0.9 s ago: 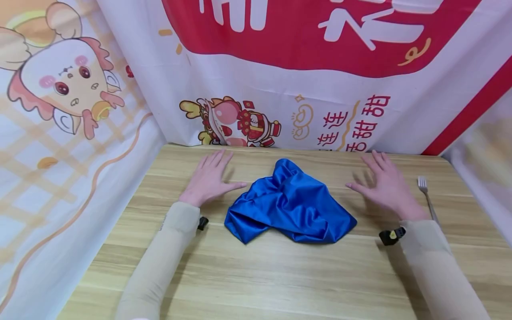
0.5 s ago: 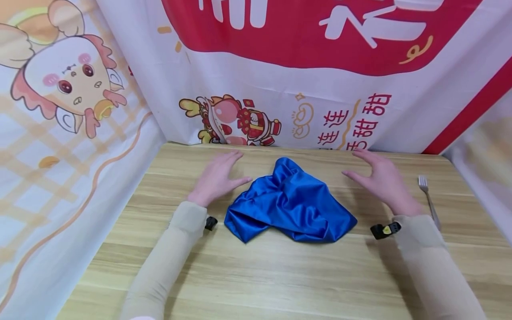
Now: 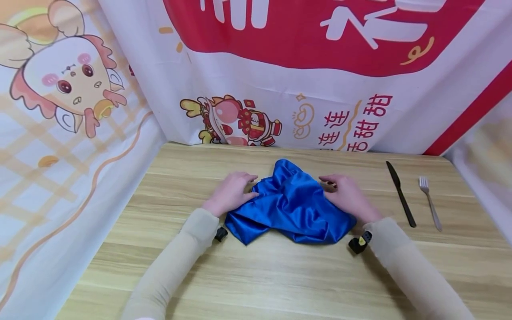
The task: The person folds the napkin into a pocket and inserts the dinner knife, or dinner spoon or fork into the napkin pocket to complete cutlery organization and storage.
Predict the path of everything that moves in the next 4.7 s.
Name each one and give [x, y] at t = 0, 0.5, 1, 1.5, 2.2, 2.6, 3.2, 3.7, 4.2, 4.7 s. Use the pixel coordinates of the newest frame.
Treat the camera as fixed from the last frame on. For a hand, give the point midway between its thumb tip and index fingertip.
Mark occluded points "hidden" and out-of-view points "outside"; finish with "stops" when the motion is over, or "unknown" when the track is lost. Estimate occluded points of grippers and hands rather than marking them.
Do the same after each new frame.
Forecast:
blue satin napkin: [290, 206] [287, 210] [292, 196] [291, 196] [292, 198] [287, 192] [286, 217] [292, 224] [296, 217] [292, 235]
left hand: [255, 185] [258, 192] [233, 163] [231, 173] [224, 218] [222, 194] [217, 190] [254, 236] [249, 234] [251, 220]
right hand: [316, 183] [309, 197] [346, 167] [344, 175] [341, 228] [345, 202] [362, 184] [357, 234] [374, 200] unknown

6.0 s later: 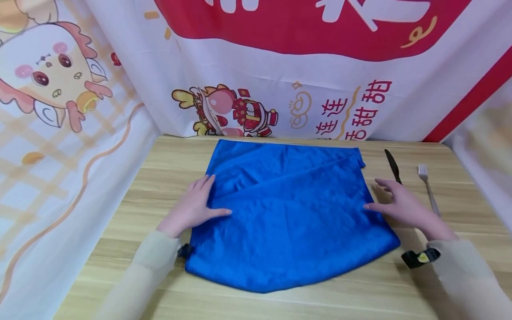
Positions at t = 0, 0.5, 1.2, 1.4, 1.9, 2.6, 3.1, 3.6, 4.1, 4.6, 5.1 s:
blue satin napkin: [290, 213] [289, 214] [289, 214] [290, 207] [291, 214] [294, 228] [293, 227] [292, 223] [293, 223] stops
left hand: [219, 193] [199, 247] [196, 244] [195, 222] [200, 232] [200, 234] [245, 193] [247, 189] [239, 194] [240, 196] [225, 152]
right hand: [364, 191] [379, 233] [377, 239] [380, 224] [386, 229] [395, 241] [342, 183] [334, 180] [338, 188] [346, 190] [357, 153]

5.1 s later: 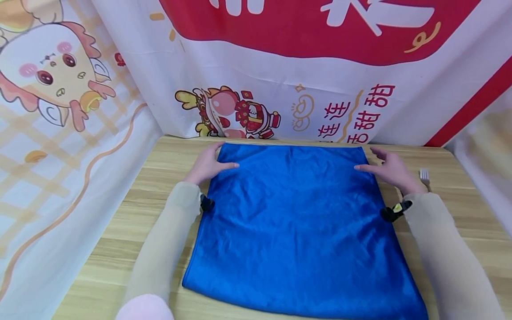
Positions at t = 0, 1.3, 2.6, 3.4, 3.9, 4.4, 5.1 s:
blue satin napkin: [298, 225] [296, 224] [295, 210] [295, 222] [297, 238] [296, 241] [297, 243]
left hand: [227, 153] [221, 149] [209, 142] [192, 175] [181, 227] [200, 223] [204, 196]
right hand: [359, 157] [363, 151] [375, 146] [397, 179] [401, 236] [386, 254] [386, 259]

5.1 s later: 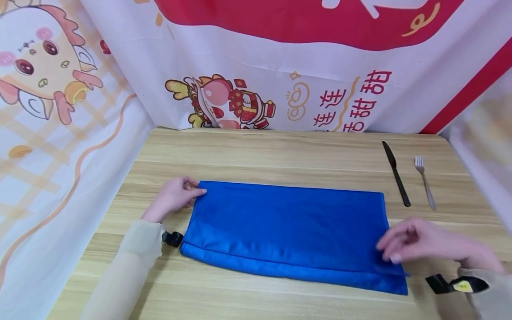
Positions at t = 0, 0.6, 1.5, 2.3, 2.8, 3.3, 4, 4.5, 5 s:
blue satin napkin: [293, 232] [294, 223] [293, 196] [292, 197] [292, 198] [293, 193] [292, 198] [292, 200] [287, 200]
left hand: [199, 188] [200, 176] [211, 194] [195, 215] [199, 209] [198, 200] [193, 216] [194, 221] [189, 219]
right hand: [380, 245] [373, 189] [369, 205] [388, 230] [382, 231] [387, 215] [383, 228] [384, 232] [374, 230]

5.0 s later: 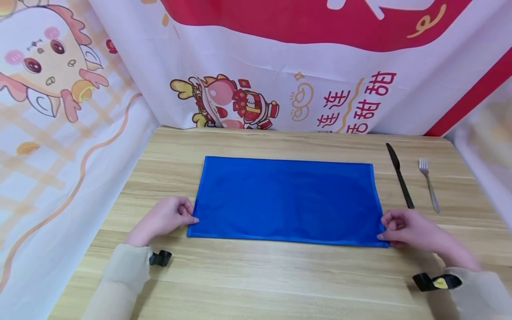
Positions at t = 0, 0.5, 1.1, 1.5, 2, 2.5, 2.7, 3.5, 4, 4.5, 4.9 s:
left hand: [192, 217] [234, 182] [316, 157] [347, 137] [369, 155] [363, 165] [364, 167] [366, 169] [365, 154] [356, 148] [357, 148]
right hand: [376, 231] [378, 217] [378, 222] [378, 227] [378, 231] [378, 231] [378, 232] [379, 232] [376, 213] [381, 225] [383, 232]

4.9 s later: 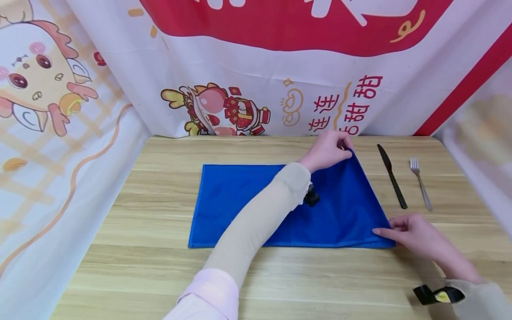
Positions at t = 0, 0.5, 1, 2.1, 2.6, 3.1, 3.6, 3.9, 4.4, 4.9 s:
blue satin napkin: [293, 206] [301, 207] [304, 207] [297, 202] [273, 193] [271, 197] [271, 200] [270, 200] stops
left hand: [347, 151] [353, 151] [354, 151] [298, 133] [257, 134] [226, 162] [223, 162] [224, 164] [225, 166] [223, 171]
right hand: [377, 233] [385, 234] [394, 233] [353, 217] [286, 218] [247, 226] [235, 235] [233, 232] [228, 243] [284, 162]

